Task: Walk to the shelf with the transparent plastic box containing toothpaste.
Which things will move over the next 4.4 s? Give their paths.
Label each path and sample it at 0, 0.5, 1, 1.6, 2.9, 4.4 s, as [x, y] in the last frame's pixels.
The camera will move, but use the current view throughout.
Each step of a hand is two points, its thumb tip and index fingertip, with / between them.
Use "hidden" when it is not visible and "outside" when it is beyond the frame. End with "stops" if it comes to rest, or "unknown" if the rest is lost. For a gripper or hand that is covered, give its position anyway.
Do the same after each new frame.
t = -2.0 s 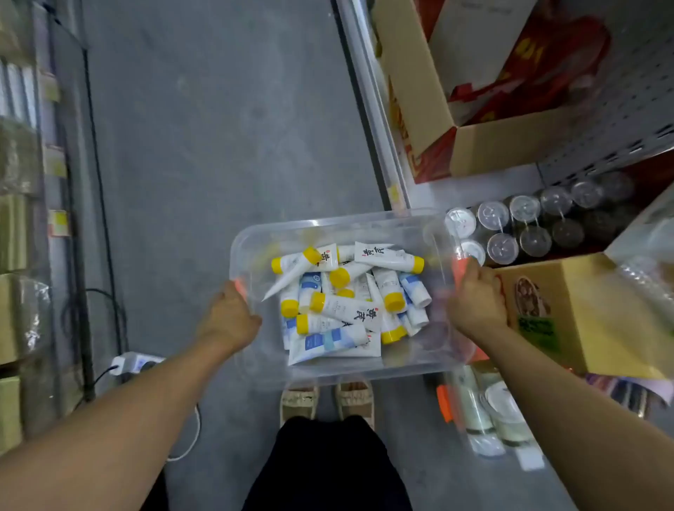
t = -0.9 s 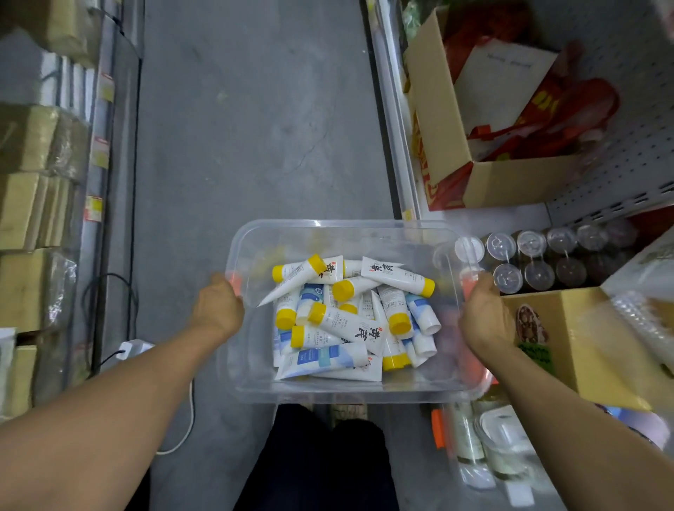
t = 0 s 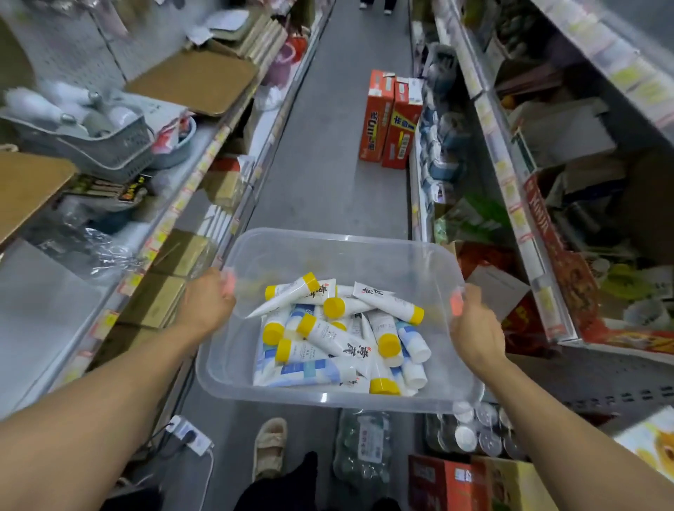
transparent plastic box with orange handles: [341, 319] [295, 214] [316, 129] [349, 61] [392, 26] [400, 51]
left hand: [231, 276]/[219, 289] [199, 178]/[191, 175] [239, 99]/[233, 98] [291, 37]/[286, 36] [359, 7]/[358, 8] [376, 38]/[373, 37]
right hand: [466, 312]/[464, 298] [398, 211]/[402, 196] [392, 117]/[399, 108] [408, 48]/[413, 40] [434, 22]/[438, 18] [433, 53]/[437, 51]

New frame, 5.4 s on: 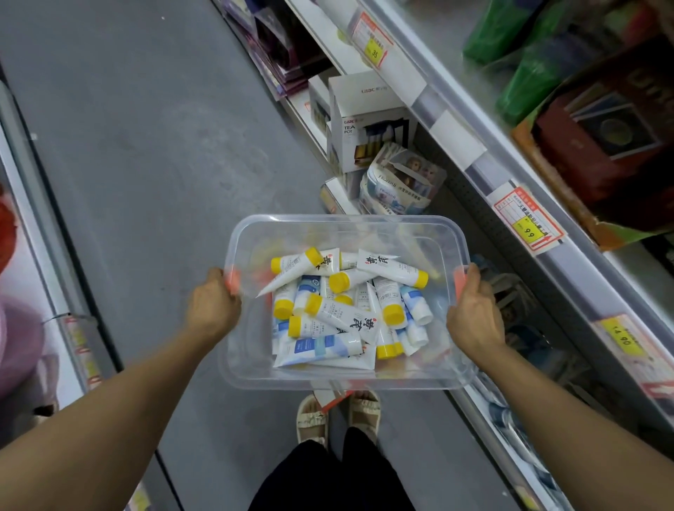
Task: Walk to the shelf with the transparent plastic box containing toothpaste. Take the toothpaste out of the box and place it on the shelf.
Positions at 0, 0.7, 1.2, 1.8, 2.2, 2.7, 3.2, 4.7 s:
transparent plastic box with orange handles: [347, 301] [359, 307] stops
white toothpaste tube with yellow cap: [341, 316] [341, 316] [341, 283] [317, 264] [301, 233] hidden hidden hidden
white toothpaste tube with yellow cap: [392, 269] [392, 269] [390, 264] [386, 270] [423, 213] hidden hidden hidden
left hand: [232, 283]/[222, 284] [341, 311]/[343, 284] [342, 297]/[323, 279] [325, 275]/[306, 269] [310, 259]/[303, 245] [430, 119]/[353, 14] unknown
right hand: [458, 306]/[472, 268] [411, 322]/[417, 291] [408, 282]/[414, 253] [393, 294]/[403, 267] [411, 245]/[434, 212] unknown

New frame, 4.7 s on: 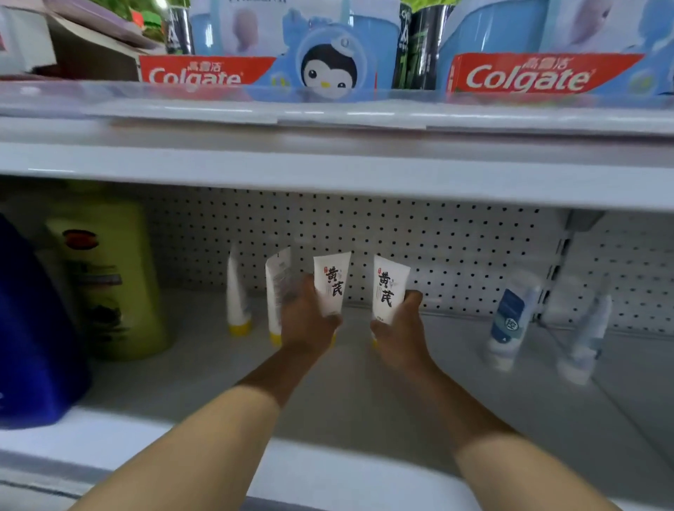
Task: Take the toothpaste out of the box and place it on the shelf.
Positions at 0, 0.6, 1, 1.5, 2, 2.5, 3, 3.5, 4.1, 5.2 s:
left hand: [342, 318]/[320, 284] [336, 339]/[295, 307] [171, 402]/[143, 370] outside outside outside outside outside outside outside
right hand: [378, 317]/[396, 301] [372, 363]/[406, 340] [196, 483]/[255, 393] outside outside outside outside outside outside outside

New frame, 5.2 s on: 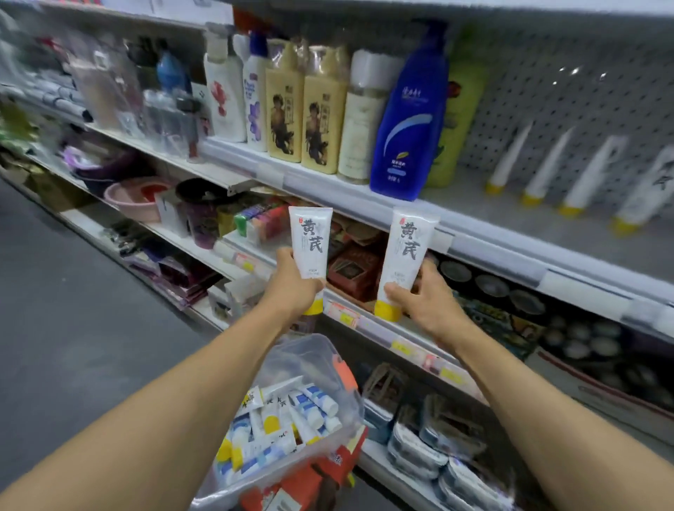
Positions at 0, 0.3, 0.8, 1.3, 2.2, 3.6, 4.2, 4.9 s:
white toothpaste tube with yellow cap: [311, 258] [417, 220] [571, 185] [582, 170] [525, 162] [514, 162] stops
white toothpaste tube with yellow cap: [403, 263] [525, 242] outside outside outside stops
left hand: [322, 275]/[300, 253] [423, 246]/[406, 216] [570, 210]/[557, 182] [588, 194]/[564, 164] [519, 185]/[508, 162] [395, 213]/[378, 190] [236, 376]/[223, 354] [233, 417]/[218, 409]
right hand: [383, 283]/[400, 258] [500, 261]/[518, 237] outside outside [602, 223]/[627, 207] [420, 260]/[433, 220] [295, 383]/[303, 341] [288, 394]/[290, 374]

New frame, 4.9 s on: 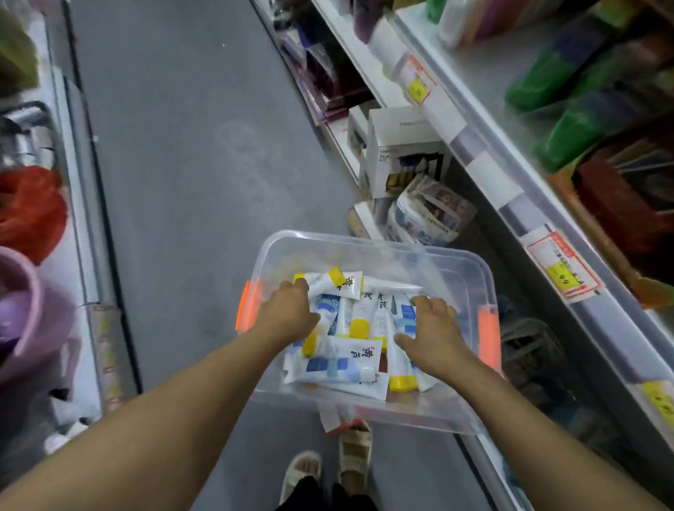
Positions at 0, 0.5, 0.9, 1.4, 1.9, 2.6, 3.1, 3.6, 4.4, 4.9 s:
white toothpaste tube with yellow cap: [319, 284] [319, 284] [342, 298] [398, 297] [408, 300] [436, 292] outside hidden hidden hidden
white toothpaste tube with yellow cap: [335, 283] [335, 283] [335, 283] [336, 283] [329, 291] [356, 271] [434, 190] hidden hidden hidden
left hand: [316, 313]/[303, 290] [308, 302]/[302, 283] [322, 298]/[329, 289] [331, 296]/[334, 270] [327, 293]/[327, 271] [352, 284]/[351, 267] [401, 261]/[414, 169] unknown
right hand: [395, 332]/[409, 300] [384, 331]/[396, 303] [365, 311]/[379, 273] [398, 317]/[410, 307] [404, 313]/[415, 304] [424, 310]/[444, 301] [630, 354]/outside unknown

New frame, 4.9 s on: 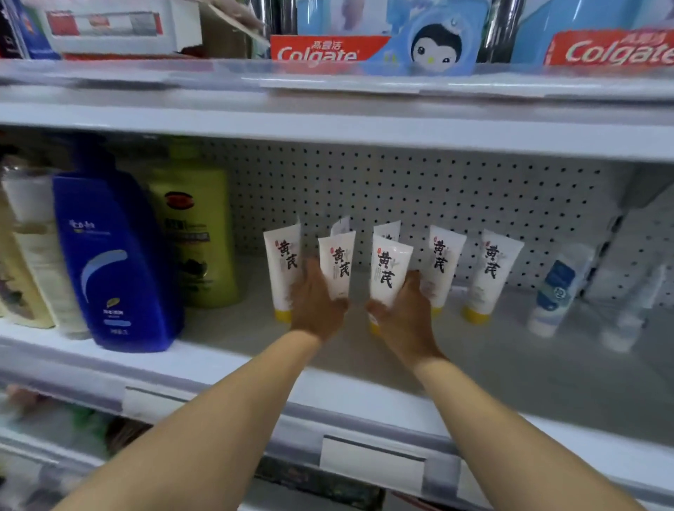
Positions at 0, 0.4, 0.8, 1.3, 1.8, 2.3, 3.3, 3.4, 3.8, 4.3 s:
left hand: [345, 299]/[321, 259] [347, 299]/[319, 262] [315, 318]/[289, 293] [1, 456]/outside outside outside outside outside outside outside
right hand: [370, 300]/[394, 278] [366, 317]/[394, 295] [337, 378]/[365, 334] outside/[91, 472] outside outside outside outside outside outside

